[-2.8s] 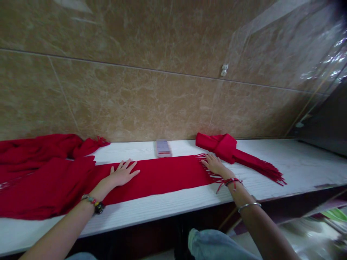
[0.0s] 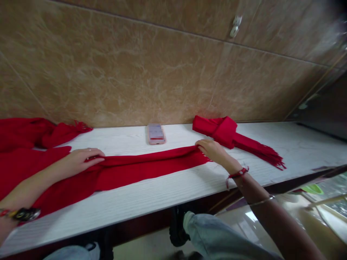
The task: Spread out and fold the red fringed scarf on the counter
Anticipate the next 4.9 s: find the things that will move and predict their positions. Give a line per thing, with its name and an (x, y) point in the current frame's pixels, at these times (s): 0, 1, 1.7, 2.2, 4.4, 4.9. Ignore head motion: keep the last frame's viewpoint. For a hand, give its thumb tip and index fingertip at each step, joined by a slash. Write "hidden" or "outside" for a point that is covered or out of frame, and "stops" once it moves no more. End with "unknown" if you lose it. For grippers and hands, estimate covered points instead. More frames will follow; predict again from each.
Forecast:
red fringed scarf: (122, 171) (116, 181) (109, 175) (112, 170) (107, 178) (97, 177)
left hand: (103, 159)/(103, 159) (95, 195)/(103, 190) (95, 164)/(95, 161) (89, 160)/(87, 155) (70, 169)/(77, 167) unknown
right hand: (200, 146)/(195, 147) (209, 157)/(206, 161) (205, 144)/(201, 146) (209, 131)/(206, 133) (218, 160)/(209, 159) unknown

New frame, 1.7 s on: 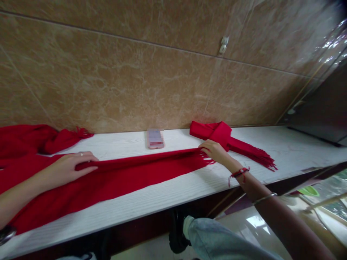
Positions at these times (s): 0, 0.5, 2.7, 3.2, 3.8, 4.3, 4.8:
red fringed scarf: (111, 178) (113, 174) (108, 181) (99, 180) (89, 179) (111, 173) (117, 169)
left hand: (98, 167)/(98, 166) (91, 164)/(89, 160) (73, 174)/(79, 172) unknown
right hand: (202, 148)/(198, 149) (205, 136)/(202, 138) (214, 163)/(205, 162) unknown

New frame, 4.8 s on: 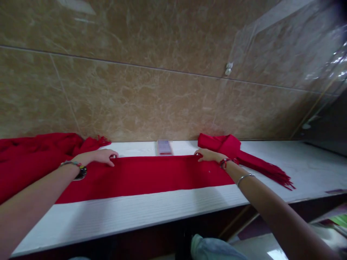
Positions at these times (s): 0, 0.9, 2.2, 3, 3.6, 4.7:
red fringed scarf: (130, 176) (125, 181) (122, 186) (116, 185) (109, 186) (132, 176)
left hand: (113, 163)/(117, 159) (84, 184)/(86, 184) (108, 185)/(109, 187) (163, 192)/(168, 183) (156, 177)/(166, 176) (129, 164)/(132, 160)
right hand: (199, 161)/(195, 156) (223, 177)/(217, 177) (220, 183)/(210, 176) (210, 174)/(206, 164) (196, 181)/(188, 178) (215, 155)/(212, 155)

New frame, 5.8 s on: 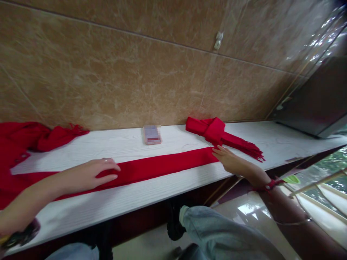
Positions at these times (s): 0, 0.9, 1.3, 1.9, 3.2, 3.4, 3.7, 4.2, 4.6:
red fringed scarf: (114, 176) (102, 176) (101, 176) (100, 175) (106, 172) (108, 172) (116, 168) (112, 168) (110, 172)
left hand: (118, 175)/(123, 172) (154, 168)/(156, 161) (154, 174)/(157, 162) (136, 178)/(140, 165) (136, 177)/(140, 164) stops
right hand: (220, 158)/(206, 153) (206, 149)/(202, 143) (182, 160)/(177, 152) (216, 149)/(212, 147) (216, 152)/(212, 153) (228, 149)/(223, 151) (219, 153)/(217, 148) (220, 151)/(218, 145) (222, 147)/(218, 148)

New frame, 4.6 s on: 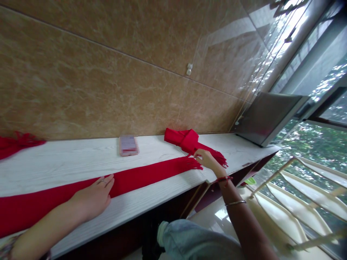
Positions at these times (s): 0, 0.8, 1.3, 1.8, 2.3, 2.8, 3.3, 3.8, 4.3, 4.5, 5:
red fringed scarf: (68, 194) outside (2, 221) outside outside outside outside (4, 212) (12, 215) outside outside
left hand: (107, 195)/(113, 179) (90, 207)/(93, 188) (96, 202)/(101, 188) (87, 184)/(87, 187) (84, 173)/(86, 175) (70, 191)/(85, 184) (25, 221)/(74, 197) (22, 223)/(73, 194) (71, 208)/(102, 190) (32, 225)/(65, 203) outside/(29, 214)
right hand: (195, 157)/(192, 158) (125, 189)/(118, 175) (113, 191)/(109, 183) unknown

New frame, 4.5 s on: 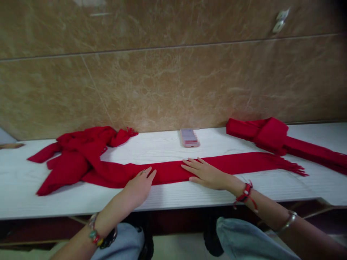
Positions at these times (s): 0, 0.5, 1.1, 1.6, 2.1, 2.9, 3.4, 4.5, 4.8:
red fringed scarf: (130, 174) (124, 170) (120, 173) (126, 175) (129, 173) (146, 171) (134, 176) stops
left hand: (145, 180)/(155, 173) (133, 177)/(141, 173) (136, 180)/(145, 178) (153, 180)/(156, 167) (150, 174)/(153, 169) (207, 178)/(203, 164) (178, 186)/(172, 168) (163, 184)/(170, 177) (164, 180)/(170, 179)
right hand: (189, 179)/(180, 167) (167, 181)/(163, 179) (167, 180)/(161, 171) (179, 180)/(175, 164) (254, 164)/(247, 156) (274, 158)/(270, 152) (192, 169)/(187, 157) (183, 183)/(174, 174) (186, 179)/(181, 176)

